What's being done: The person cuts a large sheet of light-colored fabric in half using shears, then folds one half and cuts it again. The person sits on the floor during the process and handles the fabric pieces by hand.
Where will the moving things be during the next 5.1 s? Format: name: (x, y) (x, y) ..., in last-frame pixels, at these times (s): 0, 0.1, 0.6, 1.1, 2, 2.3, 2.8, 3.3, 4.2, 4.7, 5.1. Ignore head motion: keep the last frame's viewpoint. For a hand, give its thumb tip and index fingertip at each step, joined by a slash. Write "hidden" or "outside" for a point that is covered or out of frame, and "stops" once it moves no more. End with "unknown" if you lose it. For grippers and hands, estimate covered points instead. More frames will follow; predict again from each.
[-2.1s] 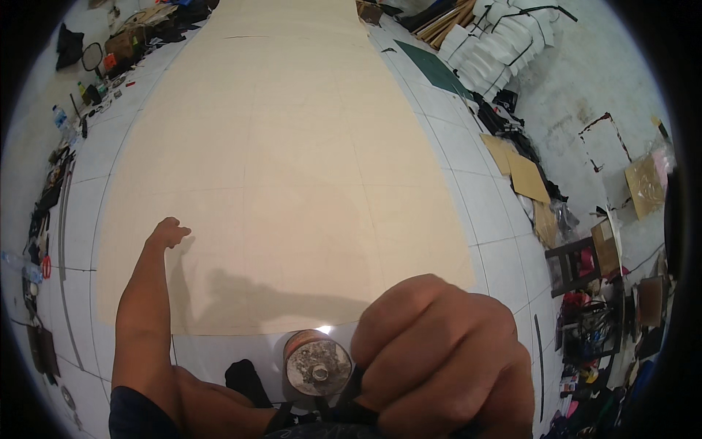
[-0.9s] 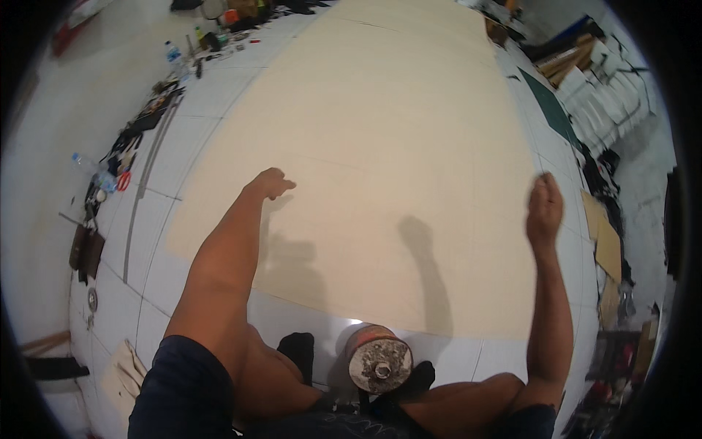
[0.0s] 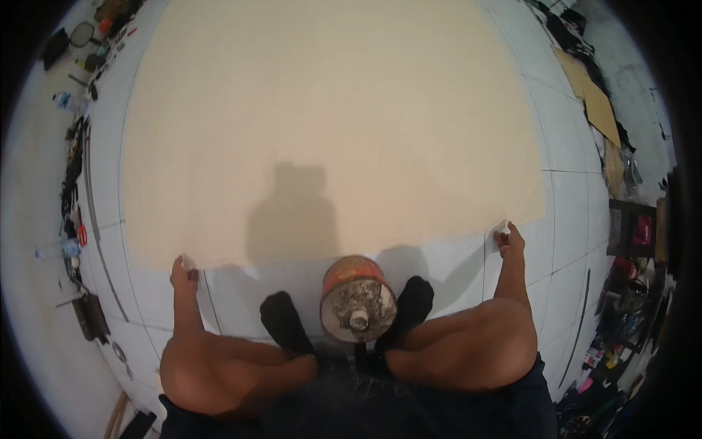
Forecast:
cut piece of cream fabric: (329, 93) (308, 71) (307, 43) (322, 101) (290, 12) (292, 6) (291, 9) (295, 80) (300, 37) (284, 89) (262, 80)
left hand: (173, 261)/(174, 263) (179, 262)/(179, 260) (183, 262)/(177, 266) (175, 256)/(163, 258) (221, 166)/(208, 149) (177, 167)/(164, 170) (157, 195)/(159, 200) (137, 259)/(140, 256) (165, 211)/(168, 217) (140, 260)/(139, 255) (142, 192)/(126, 199)
right hand: (498, 215)/(493, 222) (502, 214)/(498, 219) (498, 212)/(493, 216) (505, 208)/(504, 211) (444, 149)/(449, 122) (469, 141)/(480, 127) (484, 141)/(484, 148) (538, 200)/(545, 199) (476, 165)/(470, 178) (530, 191)/(538, 188) (493, 141)/(511, 138)

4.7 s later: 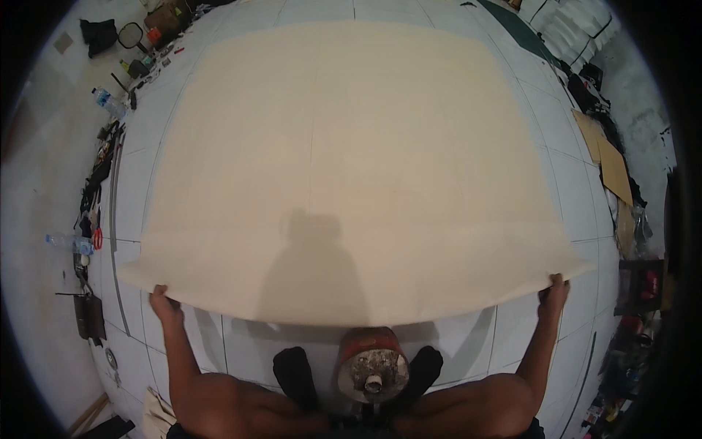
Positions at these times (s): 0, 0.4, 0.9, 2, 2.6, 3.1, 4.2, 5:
cut piece of cream fabric: (351, 165) (349, 160) (353, 160) (362, 176) (365, 205) (381, 213) (532, 182) (620, 365)
left hand: (163, 281)/(162, 274) (177, 216)/(159, 217) (185, 265)/(188, 263) (179, 241)/(169, 236) (254, 249)/(239, 227) (322, 174)/(320, 140) unknown
right hand: (554, 270)/(561, 266) (526, 220)/(542, 216) (524, 270)/(525, 270) (539, 249)/(540, 245) (475, 265)/(490, 246) (486, 275)/(501, 259) unknown

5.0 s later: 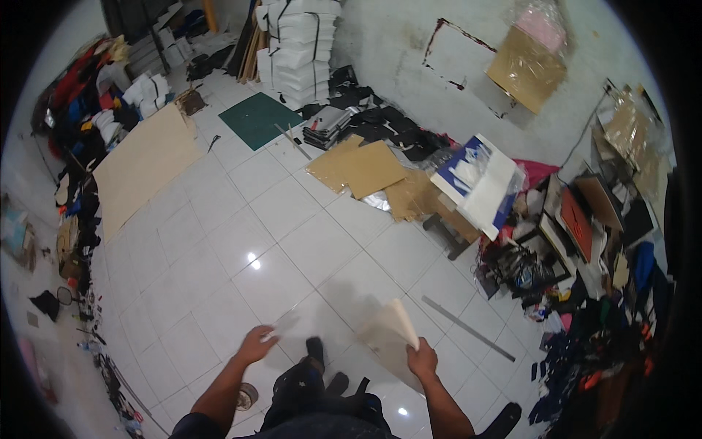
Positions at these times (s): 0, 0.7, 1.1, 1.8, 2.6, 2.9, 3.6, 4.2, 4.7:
cut piece of cream fabric: (395, 335) (405, 275) (374, 229) (398, 181) stops
long cream fabric sheet: (145, 162) (145, 162) (145, 162) (145, 162) (145, 162) (145, 162) (135, 173) (117, 178) (114, 189)
left hand: (272, 342)/(268, 334) (240, 178)/(237, 177) (200, 258)/(196, 267) (170, 205)/(171, 214) (141, 195)/(143, 200) (146, 191)/(147, 195) (111, 211)/(112, 214) (105, 243)/(107, 245) (103, 272)/(104, 272)
right hand: (406, 347)/(413, 344) (400, 256)/(408, 257) (382, 211)/(386, 212) (272, 167)/(276, 171) (174, 173)/(175, 173) (173, 178)/(170, 177) (150, 152)/(150, 151) (147, 172)/(152, 172) (154, 198)/(161, 199)

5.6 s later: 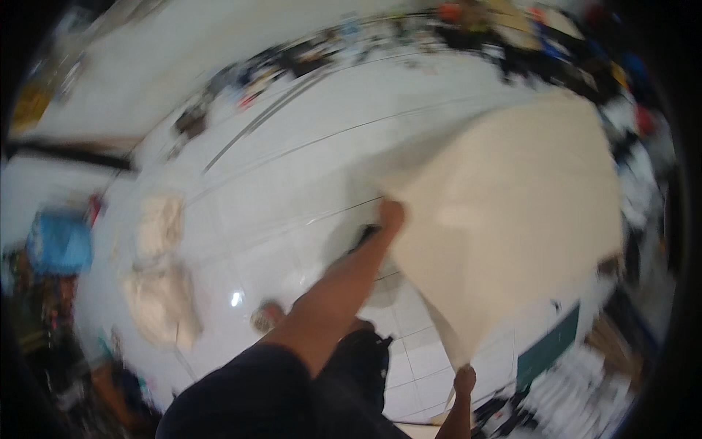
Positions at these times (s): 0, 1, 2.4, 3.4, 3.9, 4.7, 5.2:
long cream fabric sheet: (510, 209) (432, 295) (360, 302) (362, 311) (360, 316) (355, 284) (352, 277)
left hand: (394, 211)/(390, 213) (222, 244)/(224, 243) (273, 253)/(277, 250) (270, 218)/(275, 214) (277, 174)/(279, 162) (265, 217)/(263, 205) (266, 220)/(265, 210)
right hand: (459, 370)/(461, 370) (294, 399)/(298, 400) (319, 359)/(321, 359) (315, 368)/(317, 369) (366, 415)/(371, 420) (321, 377)/(323, 376) (317, 375)/(322, 376)

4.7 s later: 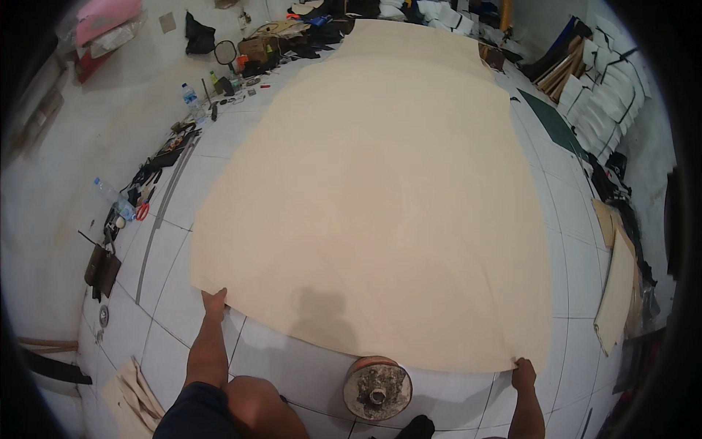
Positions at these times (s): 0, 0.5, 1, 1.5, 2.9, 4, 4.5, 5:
long cream fabric sheet: (384, 181) (374, 188) (369, 187) (349, 200) (395, 196) (399, 179) (381, 173) (358, 195)
left hand: (225, 290)/(211, 280) (229, 292)/(219, 287) (233, 293)/(223, 286) (198, 280)/(189, 279) (157, 126)/(165, 128) (222, 284)/(218, 288) (228, 286)/(222, 286) (219, 289)/(213, 290)
right hand: (518, 366)/(518, 364) (513, 370)/(518, 363) (520, 361)/(523, 346) (494, 368)/(505, 349) (609, 231)/(610, 225) (507, 363)/(513, 359) (512, 351)/(518, 350) (495, 361)/(502, 357)

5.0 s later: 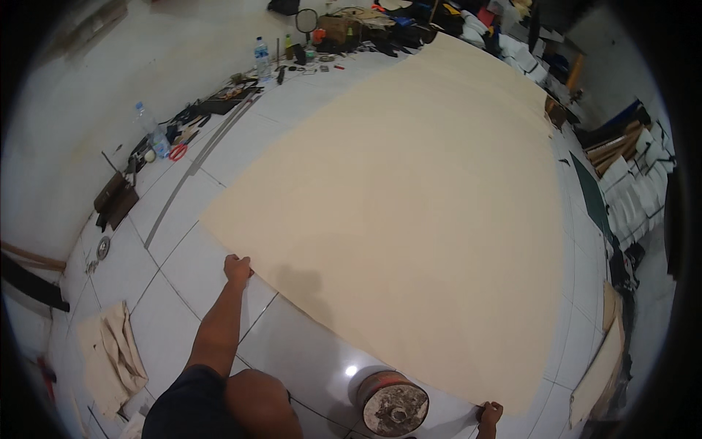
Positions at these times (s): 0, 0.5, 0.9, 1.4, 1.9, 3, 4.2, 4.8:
long cream fabric sheet: (422, 209) (417, 221) (418, 252) (419, 268) (411, 218) (401, 219) (385, 238) (385, 238)
rusty red tin can: (392, 403) (392, 403) (392, 403) (392, 403) (392, 403) (392, 403) (416, 387) (431, 358)
left hand: (248, 259)/(240, 257) (250, 258)/(239, 257) (249, 258)/(245, 267) (247, 261)/(243, 269) (253, 260)/(249, 266) (266, 264)/(257, 264) (350, 337)/(347, 309) (347, 338)/(342, 311)
right hand: (486, 403)/(493, 401) (483, 407)/(491, 406) (494, 400)/(491, 408) (496, 405)/(492, 413) (489, 411)/(497, 413) outside/(471, 421) (427, 408)/(437, 390) (432, 370)/(446, 361)

